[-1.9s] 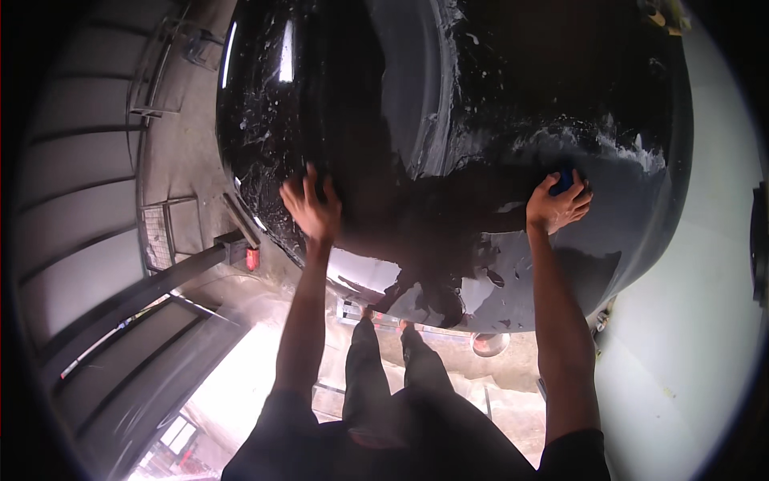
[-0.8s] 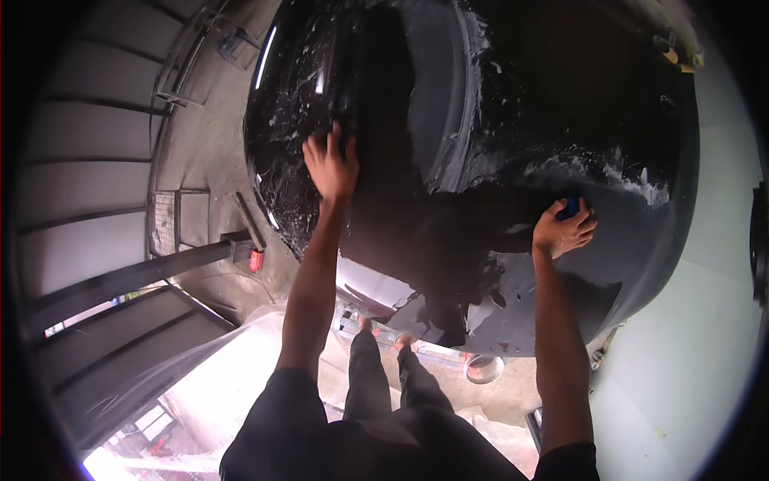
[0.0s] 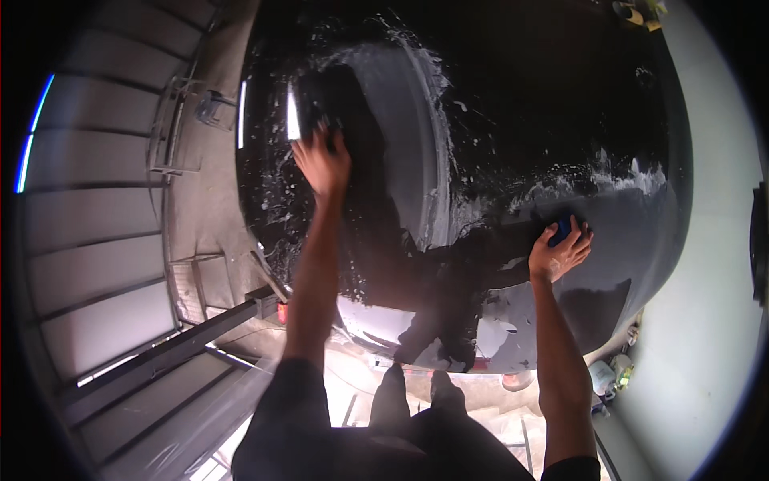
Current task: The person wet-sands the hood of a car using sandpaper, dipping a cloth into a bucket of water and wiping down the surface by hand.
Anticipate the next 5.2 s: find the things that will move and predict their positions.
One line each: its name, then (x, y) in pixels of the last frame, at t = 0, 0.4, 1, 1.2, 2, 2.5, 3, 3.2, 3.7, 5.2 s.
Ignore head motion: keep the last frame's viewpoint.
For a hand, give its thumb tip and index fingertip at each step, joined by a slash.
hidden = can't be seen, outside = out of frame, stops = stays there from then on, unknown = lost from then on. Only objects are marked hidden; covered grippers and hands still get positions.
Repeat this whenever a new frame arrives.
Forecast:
dark sandpaper block: (327, 138) (341, 152) (368, 87) (389, 174) (399, 160) (407, 162) (403, 118) (406, 86) (415, 143) (411, 237)
left hand: (341, 140)/(326, 127) (355, 141)/(343, 125) (384, 100)/(372, 86) (402, 158)/(393, 139) (411, 139)/(402, 122) (419, 135)/(409, 118) (420, 113)/(408, 99) (419, 94)/(408, 79) (430, 132)/(421, 115) (425, 225)/(419, 209)

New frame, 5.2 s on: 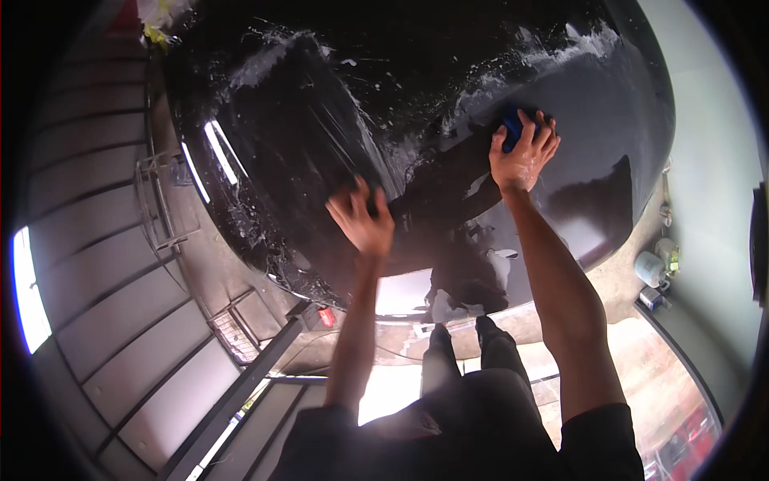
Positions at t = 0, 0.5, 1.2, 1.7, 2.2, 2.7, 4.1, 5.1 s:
dark sandpaper block: (367, 204) (387, 224) (334, 110) (315, 116) (287, 148) (278, 162) (235, 107) (351, 269)
left hand: (376, 186)/(361, 175) (393, 200)/(375, 187) (356, 114)/(338, 105) (335, 121)/(318, 114) (306, 149)/(286, 145) (295, 162)/(277, 160) (252, 104)/(237, 102) (350, 248)/(327, 242)

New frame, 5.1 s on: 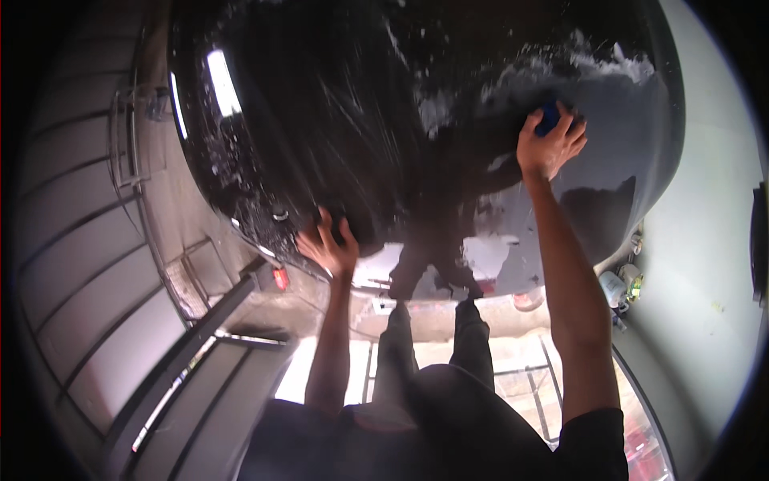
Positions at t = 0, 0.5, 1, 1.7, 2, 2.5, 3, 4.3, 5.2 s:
dark sandpaper block: (333, 227) (352, 261) (341, 263) (343, 248) (278, 155) (296, 173) (340, 204) (348, 92) (359, 72)
blue cloth: (548, 118) (550, 101) (545, 98) (551, 110) (552, 113) (550, 120) (547, 120) (539, 122) (538, 120)
left hand: (336, 204)/(312, 193) (352, 242)/(329, 239) (345, 244)/(322, 242) (341, 218)/(317, 210) (305, 169)/(282, 161) (314, 168)/(290, 157) (344, 178)/(319, 167) (366, 98)/(352, 80) (379, 78)/(362, 59)
right hand: (537, 111)/(560, 101) (535, 95)/(561, 90) (526, 96)/(553, 84) (537, 103)/(558, 94) (540, 107)/(559, 98) (540, 113)/(558, 103) (538, 115)/(555, 104) (529, 117)/(550, 105) (525, 118)/(548, 105)

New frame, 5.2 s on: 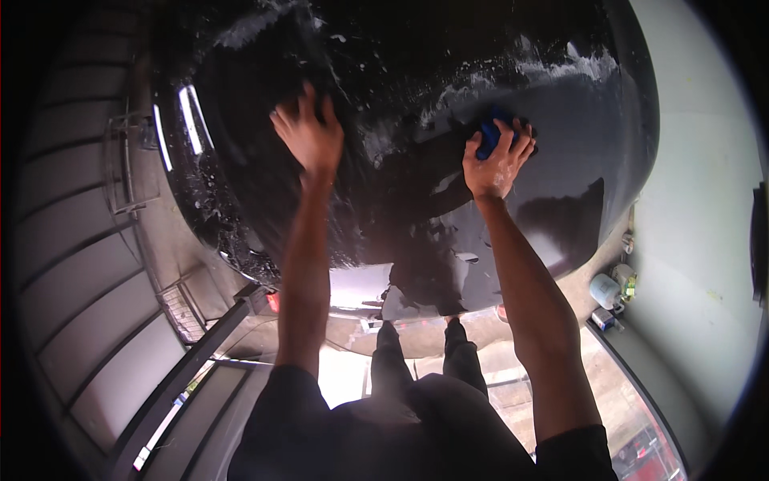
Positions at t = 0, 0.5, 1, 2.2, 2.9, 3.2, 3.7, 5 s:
dark sandpaper block: (314, 109) (293, 101) (287, 88) (244, 66) (238, 113) (241, 114) (252, 108) (316, 158)
left hand: (332, 113)/(315, 97) (309, 99)/(292, 85) (303, 91)/(286, 77) (261, 66)/(246, 56) (252, 103)/(234, 93) (260, 105)/(240, 100) (274, 100)/(252, 94) (324, 141)/(309, 126)

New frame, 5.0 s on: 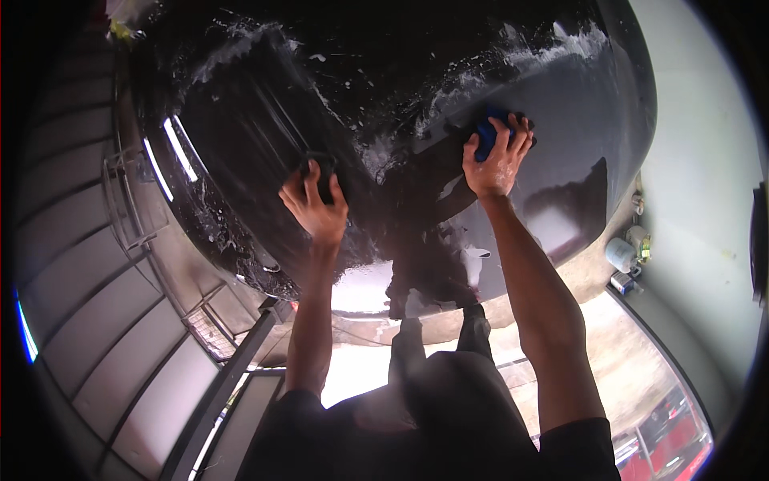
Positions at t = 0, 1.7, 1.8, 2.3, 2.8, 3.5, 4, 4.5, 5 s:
dark sandpaper block: (318, 179) (431, 318) (449, 315) (475, 303) (440, 249) (446, 257) (451, 263) (333, 243) (342, 270)
blue cloth: (488, 136) hidden hidden (532, 239) (523, 286) (535, 290) (551, 293) (367, 242) (467, 86)
left hand: (323, 161)/(305, 149) (432, 308)/(448, 286) (442, 309)/(459, 284) (482, 293)/(478, 267) (447, 236)/(438, 231) (416, 239)/(403, 233) (457, 258)/(451, 251) (362, 237)/(334, 237) (356, 254)/(331, 259)
right hand: (475, 135)/(493, 116) (442, 149)/(453, 131) (451, 166)/(463, 151) (520, 247)/(535, 240) (532, 275)/(530, 277) (514, 261)/(515, 261) (550, 291)/(546, 275) (354, 244)/(372, 236) (459, 87)/(459, 67)

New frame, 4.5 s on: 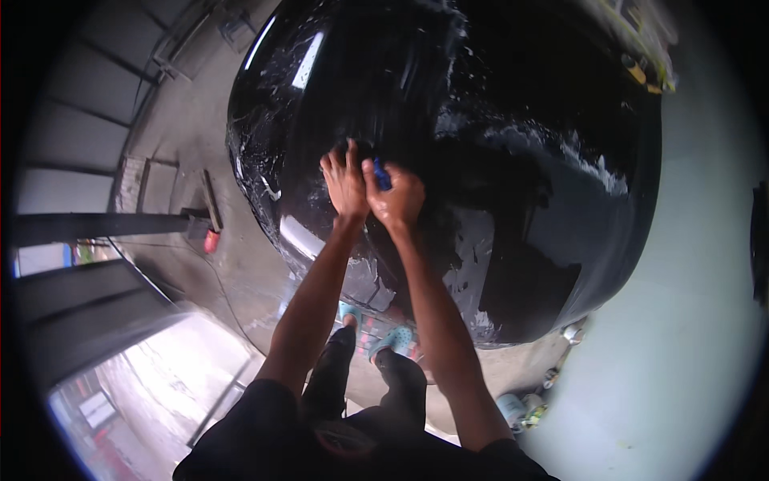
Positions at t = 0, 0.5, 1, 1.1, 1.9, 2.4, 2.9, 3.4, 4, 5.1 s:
dark sandpaper block: (350, 159) (332, 185) (363, 244) (346, 239) (305, 252) (320, 265) (349, 258) (340, 185) (435, 155) (444, 71)
blue cloth: (381, 176) (525, 149) (527, 146) (528, 144) (535, 139) (534, 141) (529, 146) (519, 148) (486, 138) (577, 165)
left hand: (372, 177)/(357, 154) (355, 185)/(337, 167) (362, 231)/(342, 216) (353, 231)/(332, 219) (320, 251)/(303, 253) (325, 255)/(307, 258) (348, 240)/(324, 229) (355, 179)/(338, 163) (440, 158)/(433, 135) (454, 90)/(449, 76)
right hand: (373, 166)/(387, 177) (520, 146)/(530, 134) (520, 144)/(532, 133) (521, 143)/(533, 132) (528, 139)/(540, 129) (526, 141)/(539, 131) (522, 145)/(535, 134) (513, 142)/(526, 133) (474, 118)/(470, 137) (573, 160)/(585, 154)

